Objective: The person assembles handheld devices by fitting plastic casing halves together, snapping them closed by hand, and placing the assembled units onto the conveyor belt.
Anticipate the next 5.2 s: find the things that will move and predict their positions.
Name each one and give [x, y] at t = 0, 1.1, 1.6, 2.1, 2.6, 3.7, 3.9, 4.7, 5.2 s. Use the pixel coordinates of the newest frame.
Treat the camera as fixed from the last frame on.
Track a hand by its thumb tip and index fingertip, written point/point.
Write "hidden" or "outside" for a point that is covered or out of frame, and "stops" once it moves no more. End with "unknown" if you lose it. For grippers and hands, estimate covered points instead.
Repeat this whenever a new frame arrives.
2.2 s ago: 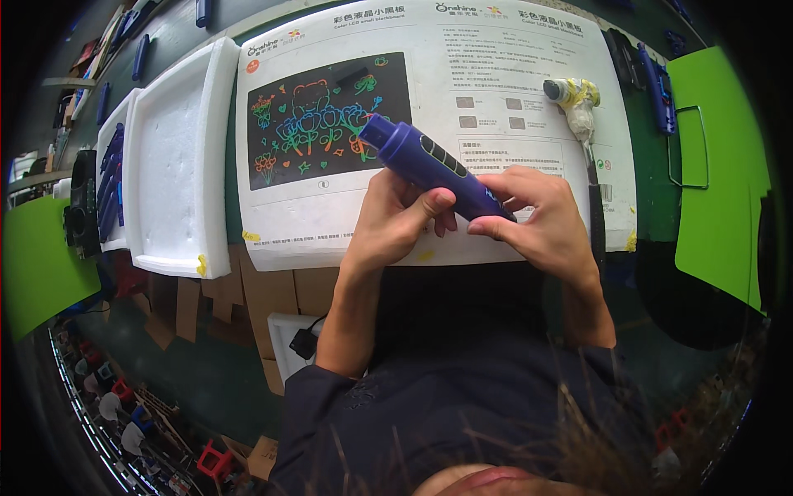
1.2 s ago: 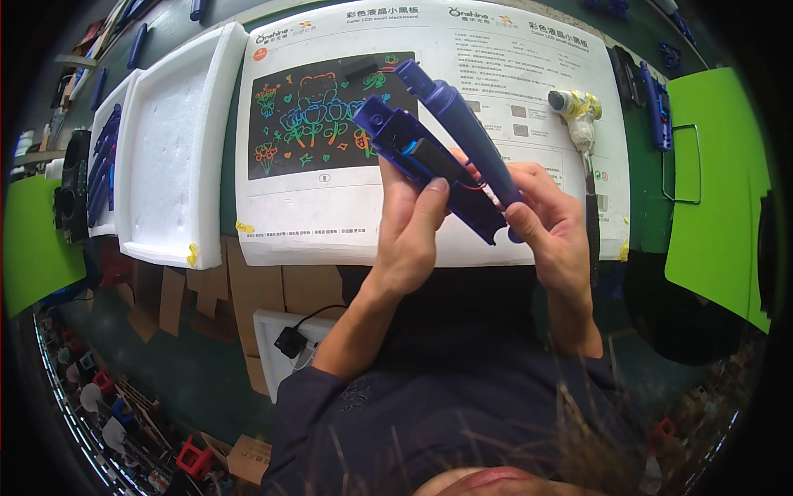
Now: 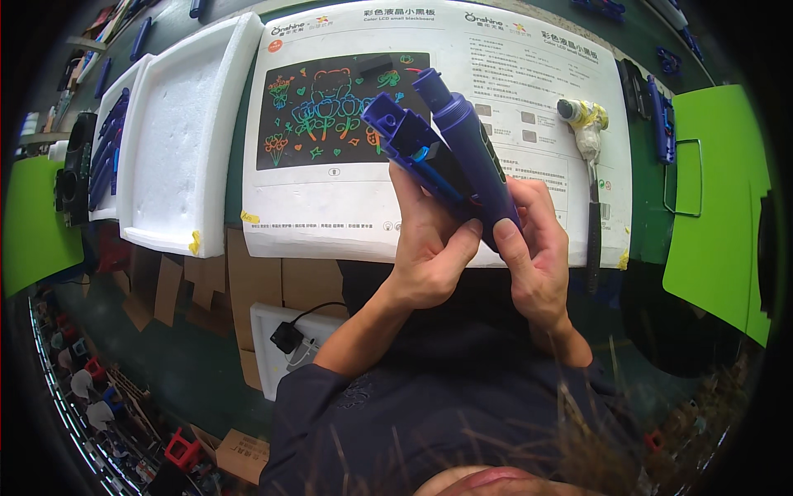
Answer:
blue plastic device casing: [449, 161] [459, 166] [452, 173] [483, 232] [477, 223] [598, 190] [593, 203] [590, 178] [527, 220]
blue plastic device casing: hidden hidden hidden hidden hidden [308, 25] [300, 64] [292, 61] [292, 61]
blue plastic device casing: hidden hidden hidden hidden hidden outside outside [467, 68] [462, 53]
left hand: [474, 228]/[414, 128] [474, 230]/[428, 128] [468, 232]/[440, 130] [478, 281]/[447, 192] [482, 265]/[435, 192] [309, 63]/[273, 30] [330, 52]/outside [422, 76]/[485, 34] [473, 255]/[486, 193]
right hand: [495, 224]/[495, 182] [485, 231]/[492, 185] [470, 232]/[487, 181] [521, 213]/[519, 206] [511, 154]/[501, 179] [597, 170]/[540, 202] [594, 175]/[534, 207] [591, 162]/[536, 194] [567, 159]/[509, 199]

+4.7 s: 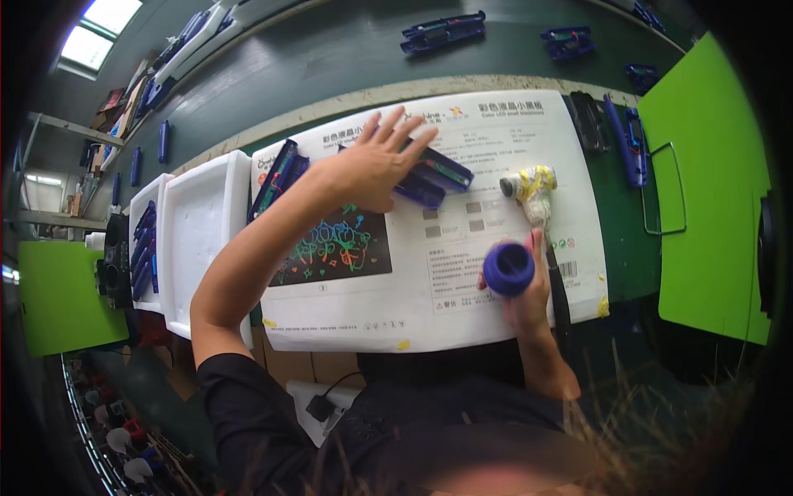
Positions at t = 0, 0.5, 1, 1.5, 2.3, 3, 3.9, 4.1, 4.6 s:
blue plastic device casing: [509, 269] [428, 323] [443, 318] [385, 308] [400, 308] [427, 297] [228, 109] [222, 128] [222, 128]
blue plastic device casing: [444, 33] hidden hidden hidden hidden hidden [388, 55] [395, 90] [436, 274]
left hand: [384, 187]/[427, 133] [424, 345]/[416, 304] [427, 338]/[414, 292] [390, 341]/[375, 254] [368, 337]/[353, 289] [407, 313]/[426, 299] [284, 90]/[261, 82] [353, 140]/[353, 132] [439, 288]/[431, 254]
right hand: [543, 230]/[495, 274] [493, 253]/[465, 288] [486, 266]/[496, 275] [415, 345]/[427, 282] [453, 279]/[474, 232] [474, 234]/[471, 232] [404, 58]/[401, 47] [413, 118]/[400, 99] [472, 312]/[472, 284]

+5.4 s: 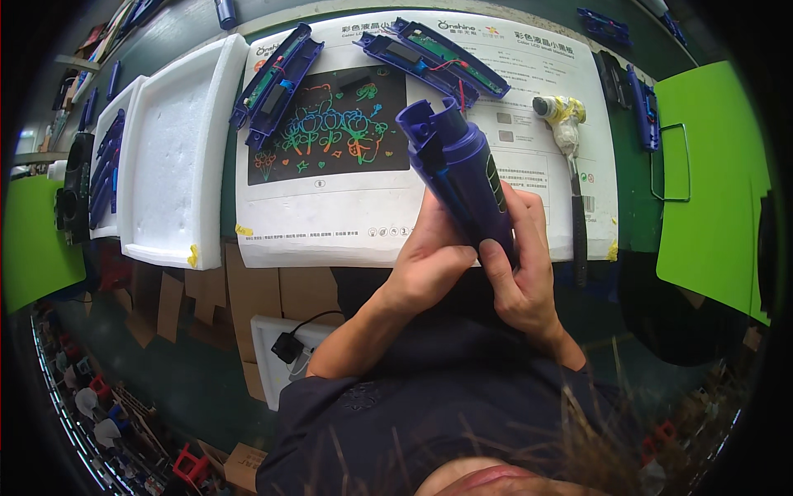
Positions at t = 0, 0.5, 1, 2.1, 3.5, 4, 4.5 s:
blue plastic device casing: [461, 177] [454, 190] [453, 190] [456, 189] [500, 238] [471, 239] [486, 213]
left hand: [470, 239]/[469, 167] [469, 249]/[462, 176] [470, 243]/[453, 174] [467, 236]/[454, 176] [438, 302]/[412, 206] [470, 289]/[443, 208] [439, 292]/[404, 215]
right hand: [485, 246]/[494, 180] [476, 250]/[486, 183] [476, 247]/[481, 182] [475, 247]/[478, 179] [545, 202]/[515, 208] [493, 199]/[498, 207] [544, 181]/[549, 141]

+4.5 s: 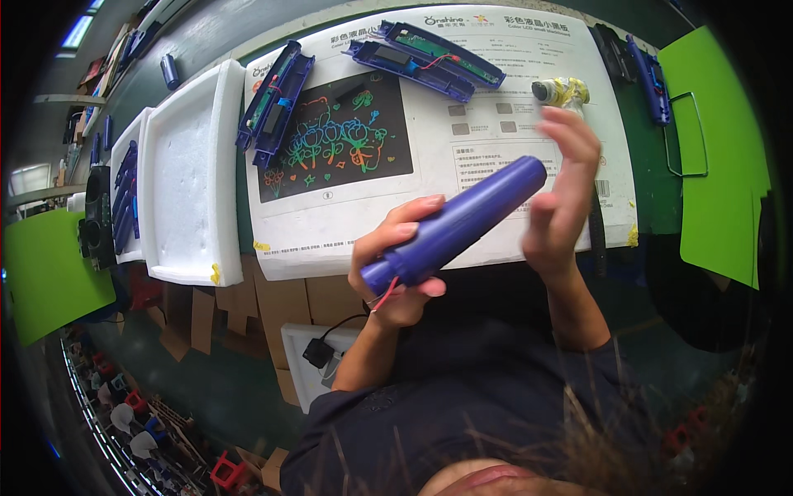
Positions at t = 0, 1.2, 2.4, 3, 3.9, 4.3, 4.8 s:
blue plastic device casing: [455, 226] [463, 229] [471, 203] [224, 40] [174, 62] stops
blue plastic device casing: hidden hidden outside outside [299, 12] [391, 138] [426, 166]
left hand: [443, 298]/[403, 223] [481, 259]/[434, 220] [400, 222]/[412, 208] [226, 66]/[209, 66] [313, 175]/[300, 133] [409, 150]/[407, 118] [468, 198]/[435, 150]
right hand: [539, 174]/[545, 130] [491, 163]/[493, 177] [517, 153]/[510, 157] [518, 200]/[506, 171] [347, 7]/outside [471, 188]/[464, 139] [484, 224]/[493, 165]

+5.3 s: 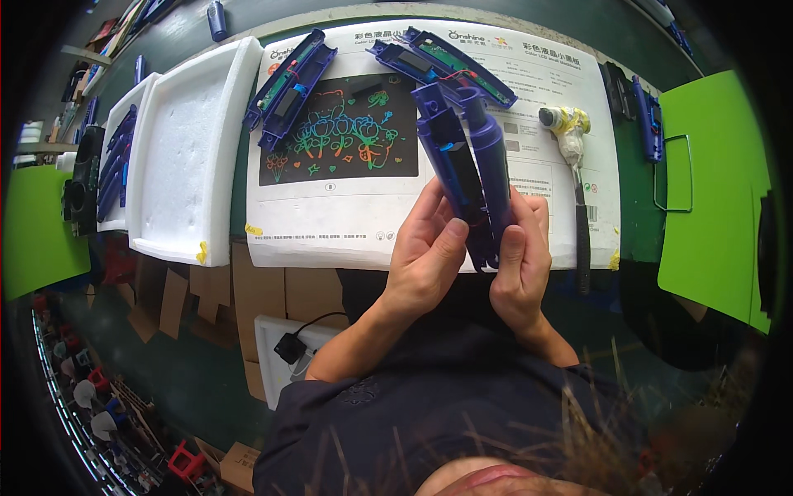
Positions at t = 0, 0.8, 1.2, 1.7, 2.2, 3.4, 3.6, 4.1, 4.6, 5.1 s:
blue plastic device casing: [468, 174] [454, 177] [456, 178] [444, 205] [453, 206] [469, 197] [474, 199] [479, 180] [454, 42] outside
left hand: [464, 225]/[462, 164] [469, 235]/[450, 173] [471, 239]/[452, 174] [432, 229]/[414, 168] [438, 242]/[396, 198] [424, 247]/[403, 203] [407, 267]/[386, 210] [420, 219]/[451, 205] [455, 219]/[442, 180] [420, 205]/[418, 184]
right hand: [511, 229]/[501, 185] [474, 233]/[488, 185] [477, 233]/[489, 188] [469, 232]/[477, 192] [475, 164]/[495, 153] [510, 160]/[517, 144] [534, 178]/[514, 139] [490, 197]/[495, 148] [461, 54]/[474, 30] outside

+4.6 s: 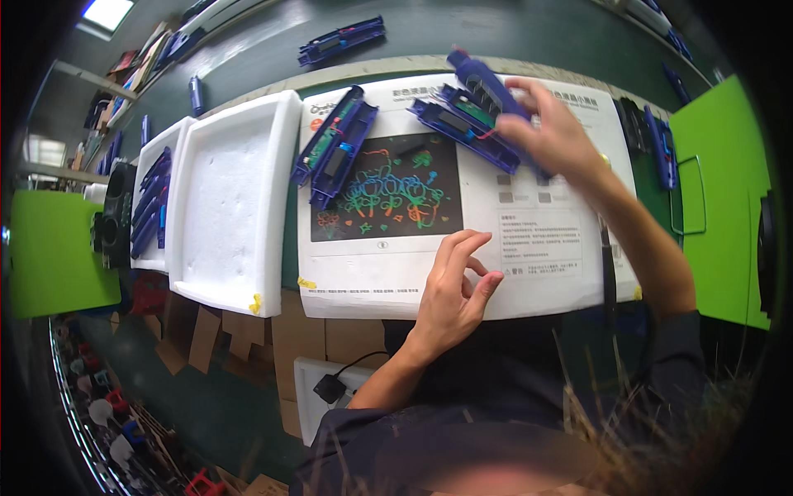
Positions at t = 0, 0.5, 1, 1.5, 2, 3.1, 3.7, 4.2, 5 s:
blue plastic device casing: [496, 105] [454, 15] [454, 15] [454, 15] hidden hidden hidden hidden hidden
blue plastic device casing: [341, 42] [330, 42] [394, 80] [487, 235] [492, 238] [497, 245] [479, 272] [485, 300] [485, 260]
left hand: [500, 272]/[487, 236] [467, 259]/[465, 240] [447, 233]/[433, 193] [497, 246]/[482, 214] [514, 254]/[482, 205] [503, 287]/[498, 234] [496, 298]/[467, 245] [512, 329]/[481, 280] [482, 285]/[451, 223]
right hand: [499, 113]/[506, 83] [362, 24]/outside [438, 98]/[429, 89] [526, 285]/[536, 252] [527, 303]/[541, 264] [507, 297]/[525, 255] [506, 280]/[517, 255] [527, 247]/[524, 261] [512, 273]/[514, 234]

